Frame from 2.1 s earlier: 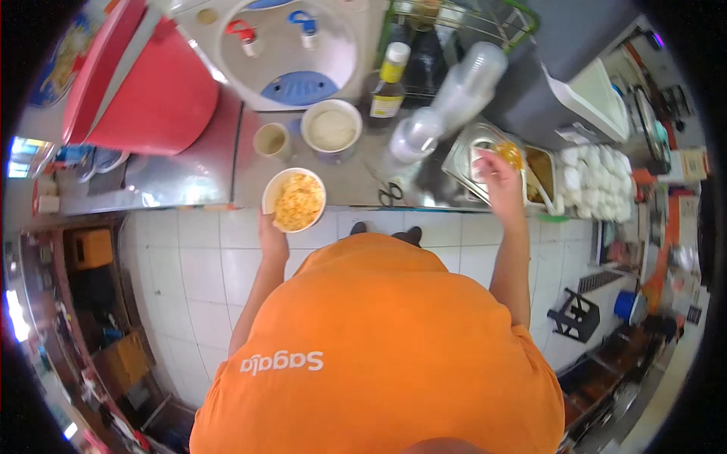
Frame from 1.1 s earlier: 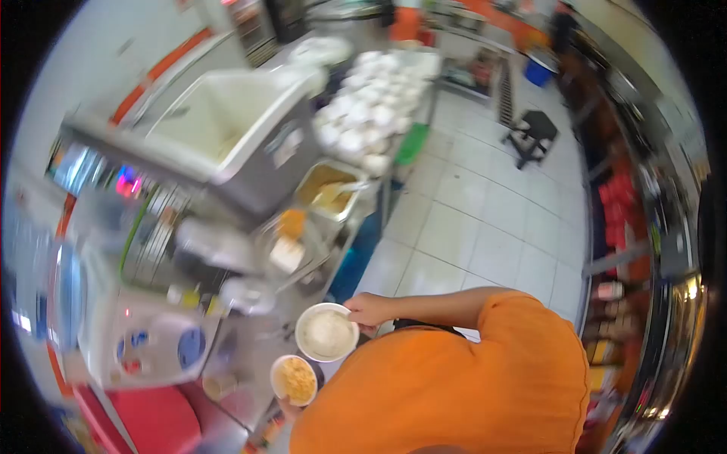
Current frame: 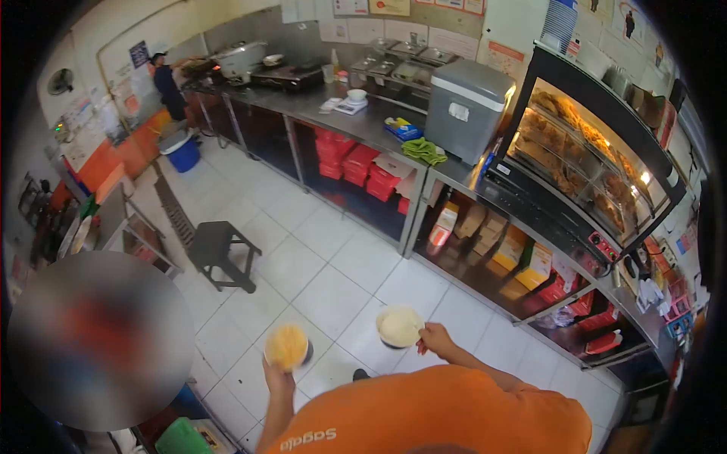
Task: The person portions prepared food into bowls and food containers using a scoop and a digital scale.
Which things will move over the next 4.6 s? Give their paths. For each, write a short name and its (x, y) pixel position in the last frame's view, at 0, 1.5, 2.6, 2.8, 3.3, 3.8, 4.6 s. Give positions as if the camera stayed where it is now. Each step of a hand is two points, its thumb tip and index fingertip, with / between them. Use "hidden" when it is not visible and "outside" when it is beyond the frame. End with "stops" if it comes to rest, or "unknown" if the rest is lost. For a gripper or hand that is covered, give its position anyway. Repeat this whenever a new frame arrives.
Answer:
paper bowl of orange-yellow rice: (287, 347) (380, 110) stops
paper bowl of white rice (with green sauce): (399, 326) (388, 123) stops
clear plastic container lid: hidden (405, 65) (398, 55) (384, 39) (366, 59) (374, 68) (360, 68)
left hand: (278, 354)/(274, 342) (409, 57)/(409, 58) (403, 53)/(402, 51) (383, 41)/(382, 39) (365, 60)/(365, 58) (374, 68)/(374, 68) (359, 68)/(359, 67)
right hand: (421, 332)/(417, 337) (395, 91)/(399, 94) (420, 68)/(425, 75) (413, 65)/(419, 67) (408, 52)/(412, 49) (406, 68)/(412, 64) (411, 69)/(419, 72)

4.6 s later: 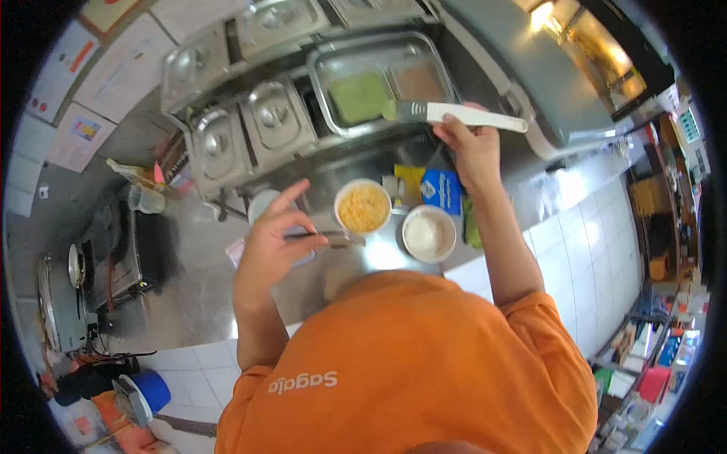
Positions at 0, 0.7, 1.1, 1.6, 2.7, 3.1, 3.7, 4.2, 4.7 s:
clear plastic container lid: (327, 239) (329, 241) (330, 245) (319, 251) (287, 256) (308, 245) (356, 93) (360, 89) (365, 92)
white-handled measuring scoop: (454, 115) (466, 227) (473, 242) (486, 226) (397, 86) (375, 44) hidden hidden hidden
left hand: (324, 242)/(310, 235) (319, 257)/(307, 247) (321, 257)/(310, 248) (317, 262)/(306, 253) (299, 261)/(289, 252) (306, 234)/(298, 228) (358, 51)/(342, 52) (366, 55)/(351, 54) (369, 57)/(355, 56)
right hand: (449, 118)/(459, 106) (461, 233)/(471, 221) (470, 244)/(478, 234) (488, 227)/(493, 218) (398, 94)/(388, 80) (382, 42)/(376, 44) (381, 117)/(384, 86) (386, 116)/(390, 89) (386, 118)/(393, 97)

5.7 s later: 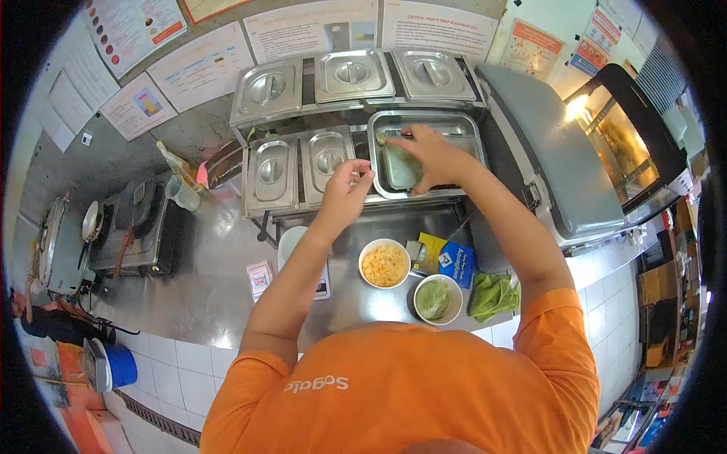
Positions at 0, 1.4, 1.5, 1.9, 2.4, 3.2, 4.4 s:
paper bowl of orange-yellow rice: (384, 263) (384, 263) (384, 263) (384, 263) (384, 263) (482, 373) hidden
paper bowl of white rice (with green sauce): (437, 300) (437, 300) (437, 300) (437, 300) (437, 300) (509, 440) outside
left hand: (371, 175)/(368, 164) (391, 179)/(384, 163) (391, 179)/(382, 163) (402, 214)/(389, 201) (370, 273)/(348, 253) (472, 376)/(480, 365) unknown
right hand: (420, 192)/(389, 139) (395, 164)/(379, 126) (396, 167)/(379, 128) (420, 195)/(388, 136) (415, 228)/(419, 172) (506, 449)/(501, 447) outside

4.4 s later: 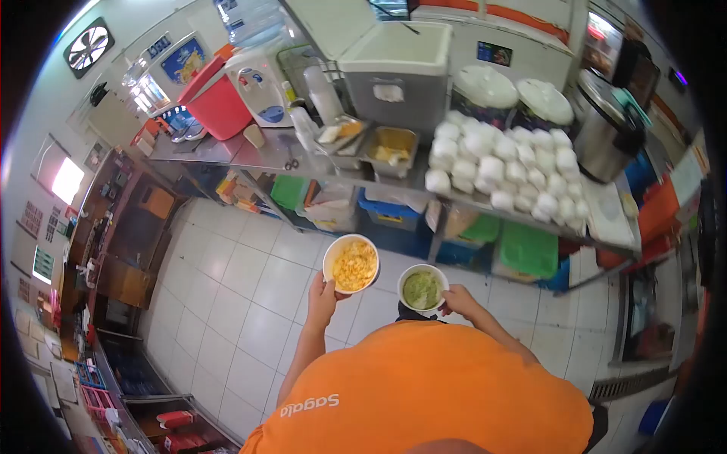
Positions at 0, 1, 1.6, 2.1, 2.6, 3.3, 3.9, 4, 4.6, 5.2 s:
paper bowl of orange-yellow rice: (351, 263) (276, 145) stops
paper bowl of white rice (with green sauce): (423, 288) (306, 145) stops
steel pan lid: (341, 137) (341, 137) (341, 137) (340, 138) (340, 138) (385, 139) stops
steel pan lid: hidden hidden hidden hidden (313, 75) (313, 75) (320, 103) (314, 102) (281, 118) (284, 116)
white square packet: (329, 134) (329, 134) (329, 134) (326, 129) (380, 129) hidden hidden hidden hidden hidden
orange sauce packet: (350, 129) (350, 129) (350, 129) (350, 129) (355, 129) (397, 132) (402, 134) stops
left hand: (333, 277)/(334, 264) (266, 148)/(267, 148) (281, 139)/(287, 140) (307, 135)/(312, 139) (310, 135)/(314, 136) (358, 143)/(364, 148) (342, 135)/(341, 128) (334, 133)/(335, 125) (291, 141)/(296, 139) (290, 125)/(299, 123)
right hand: (444, 292)/(439, 299) (303, 156)/(307, 162) (331, 132)/(334, 127) (324, 127)/(332, 124) (380, 122)/(387, 117) (389, 136)/(396, 131) (363, 143)/(368, 137) (366, 137)/(370, 132) (339, 145)/(337, 131) (351, 132)/(355, 135)

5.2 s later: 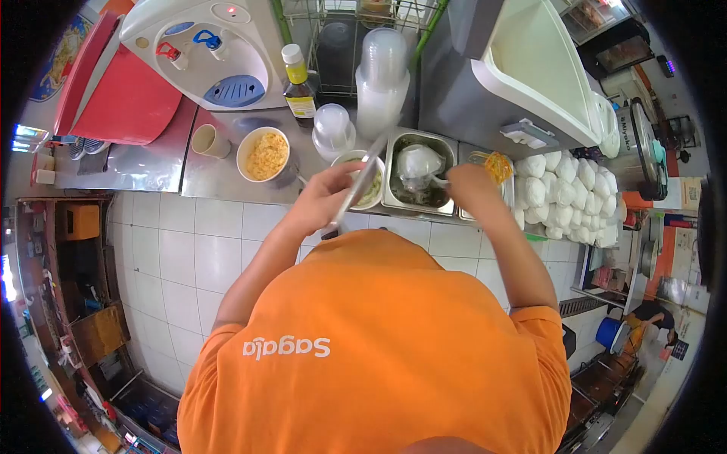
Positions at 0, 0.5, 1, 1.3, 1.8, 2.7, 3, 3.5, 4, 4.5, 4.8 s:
paper bowl of white rice (with green sauce): (359, 179) (359, 179) (359, 179) (352, 184) (297, 216) (279, 212) (272, 210) (280, 207) stops
steel pan lid: (358, 184) (429, 171) (419, 164) stops
white plastic rice paddle: (423, 168) (515, 187) (360, 168) (350, 188) (313, 213) (279, 211) (280, 225) (273, 221) (273, 207) (265, 191) (272, 221)
left hand: (362, 191)/(365, 169) (430, 186)/(432, 163) (338, 198)/(328, 187) (339, 201)/(340, 185) (277, 199)/(284, 200) (274, 176)/(293, 187) (268, 176)/(288, 185) (274, 173)/(292, 183) (270, 171)/(288, 182) (272, 166)/(289, 179) (276, 165)/(292, 181)
right hand: (455, 183)/(457, 185) (542, 217)/(544, 215) (384, 187)/(385, 183) (371, 206)/(374, 204) (337, 225)/(339, 215) (311, 225)/(307, 212) (315, 239)/(306, 228) (304, 240)/(302, 224) (294, 220)/(295, 206) (294, 214)/(288, 195) (306, 224)/(290, 213)

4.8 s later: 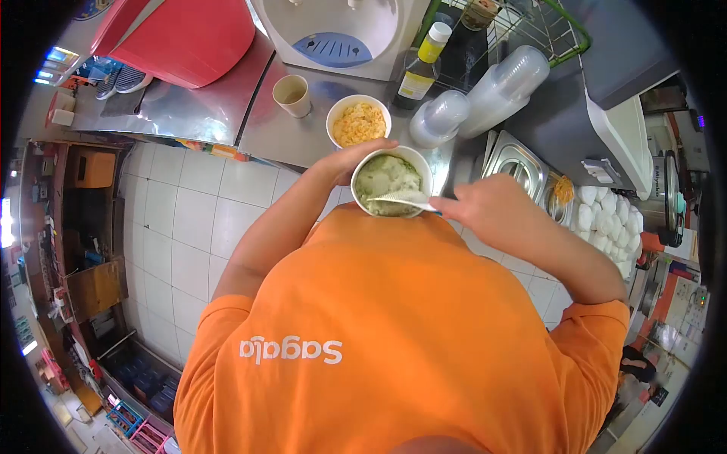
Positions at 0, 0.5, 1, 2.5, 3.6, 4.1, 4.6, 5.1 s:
white plastic rice paddle: (409, 201) (400, 169) (398, 174) (411, 201) (417, 212) (404, 216) (422, 205) (415, 187)
left hand: (395, 139)/(402, 160) (407, 143)/(411, 163) (401, 146)/(404, 164) (402, 147)/(407, 162) (392, 154)/(401, 168) (397, 153)/(404, 168) (392, 150)/(399, 164) (391, 149)/(400, 165)
right hand: (451, 211)/(434, 196) (436, 182)/(426, 172) (426, 186)/(426, 178) (453, 206)/(443, 199) (447, 235)/(444, 224) (435, 234)/(435, 229) (464, 231)/(469, 225) (447, 205)/(446, 193)

